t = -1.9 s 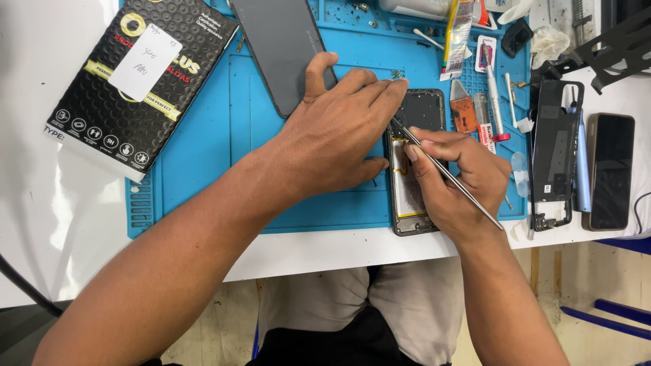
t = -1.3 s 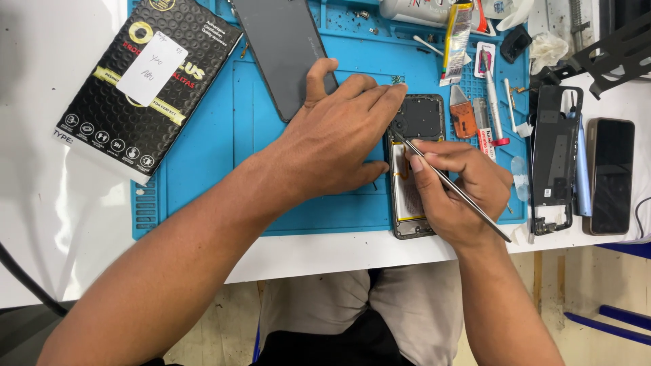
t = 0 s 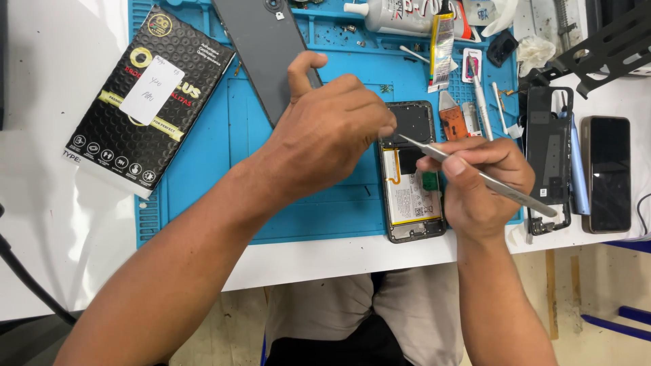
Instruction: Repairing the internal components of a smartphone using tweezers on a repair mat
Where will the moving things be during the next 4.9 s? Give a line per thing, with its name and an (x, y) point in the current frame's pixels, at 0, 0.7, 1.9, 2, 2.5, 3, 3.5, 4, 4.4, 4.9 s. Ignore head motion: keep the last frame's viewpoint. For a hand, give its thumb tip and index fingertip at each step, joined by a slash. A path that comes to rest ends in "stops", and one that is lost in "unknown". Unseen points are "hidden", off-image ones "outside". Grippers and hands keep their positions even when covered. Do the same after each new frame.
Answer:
metal tweezers: (478, 176) (462, 177) (430, 166) (438, 161) (444, 171) (438, 172) (439, 161) (443, 160) (441, 158) (448, 162)
left hand: (374, 113)/(380, 135) (244, 343)/(253, 351) (384, 173)/(369, 108) (385, 174)/(369, 107) (386, 174)/(371, 106) stops
right hand: (451, 160)/(461, 161) (424, 155)/(440, 157) (398, 137)/(409, 142) (401, 135)/(410, 138) (408, 145)/(419, 151) (404, 145)/(414, 153) (404, 136)/(413, 140) (409, 137)/(421, 145) (407, 134)/(418, 141) (409, 141)/(421, 146)

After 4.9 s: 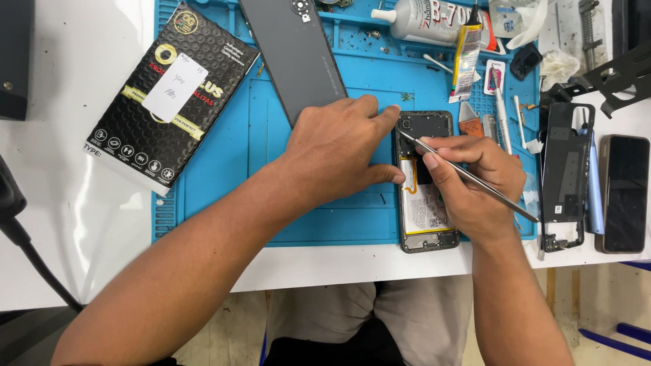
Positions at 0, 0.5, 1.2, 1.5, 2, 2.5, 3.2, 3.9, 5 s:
metal tweezers: (468, 176) (472, 177) (457, 171) (460, 169) (458, 173) (462, 177) (456, 174) (453, 176) (458, 173)

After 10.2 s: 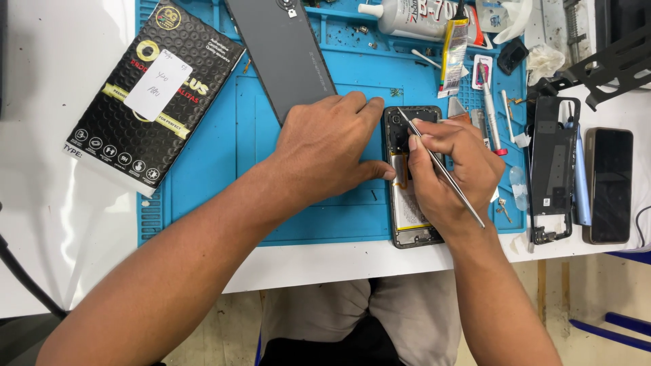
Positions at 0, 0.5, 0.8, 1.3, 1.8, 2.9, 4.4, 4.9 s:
metal tweezers: (441, 168) (488, 166) (491, 181) (533, 176) (540, 173) (537, 176) (639, 295) (581, 279)
opened smartphone with exposed battery: (416, 177) (416, 177) (416, 177) (416, 177) (416, 177) (416, 177) (416, 181) (390, 173)
left hand: (394, 179)/(377, 105) (397, 156)/(389, 100) (389, 148)/(383, 92) (369, 131)/(345, 101) (368, 126)/(338, 97) (425, 142)/(417, 147) (449, 201)/(398, 122) (384, 225)/(429, 120)
right hand: (416, 136)/(424, 145) (455, 140)/(467, 145) (449, 159)/(465, 161) (502, 140)/(508, 150) (513, 135)/(516, 146) (504, 158)/(509, 164) (635, 273)/(630, 277) (554, 252)/(559, 252)

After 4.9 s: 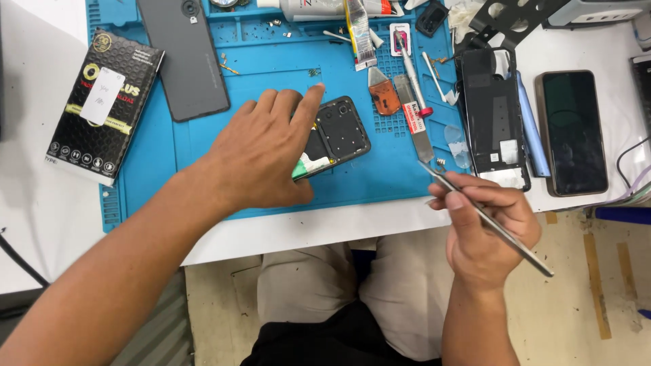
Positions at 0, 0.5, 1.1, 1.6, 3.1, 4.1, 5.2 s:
metal tweezers: (486, 219) (407, 207) (387, 199) (393, 203) stops
opened smartphone with exposed battery: (303, 143) (299, 139) (290, 144) stops
left hand: (306, 193)/(320, 88) (298, 177)/(313, 104) (340, 170)/(316, 110) (343, 170)/(317, 105) stops
right hand: (455, 195)/(467, 196) (381, 180)/(390, 186) (367, 171)/(376, 181) (373, 175)/(381, 184) stops

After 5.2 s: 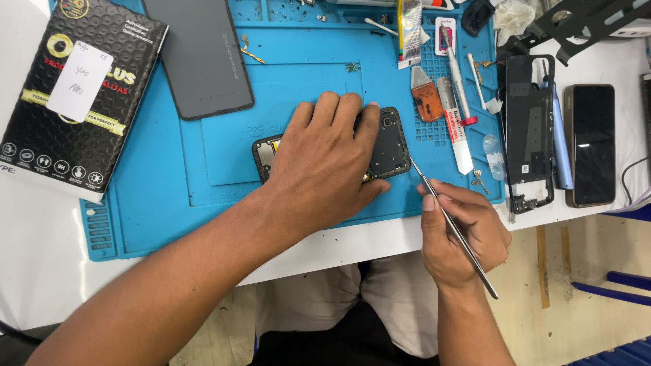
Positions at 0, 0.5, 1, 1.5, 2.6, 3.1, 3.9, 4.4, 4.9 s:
metal tweezers: (454, 227) (446, 224) (454, 228) (444, 213) (450, 213) (441, 193) (446, 195) (440, 178) (454, 192)
left hand: (385, 187)/(370, 108) (385, 186)/(365, 117) (386, 188)/(362, 119) (385, 187)/(363, 116) (386, 190)/(363, 114) stops
right hand: (430, 195)/(440, 205) (425, 187)/(435, 200) (431, 195)/(440, 204) (422, 179)/(430, 190) (426, 181)/(435, 189) (418, 161)/(427, 168) (422, 163)/(431, 172) (413, 145)/(419, 150) (427, 160)/(435, 167)

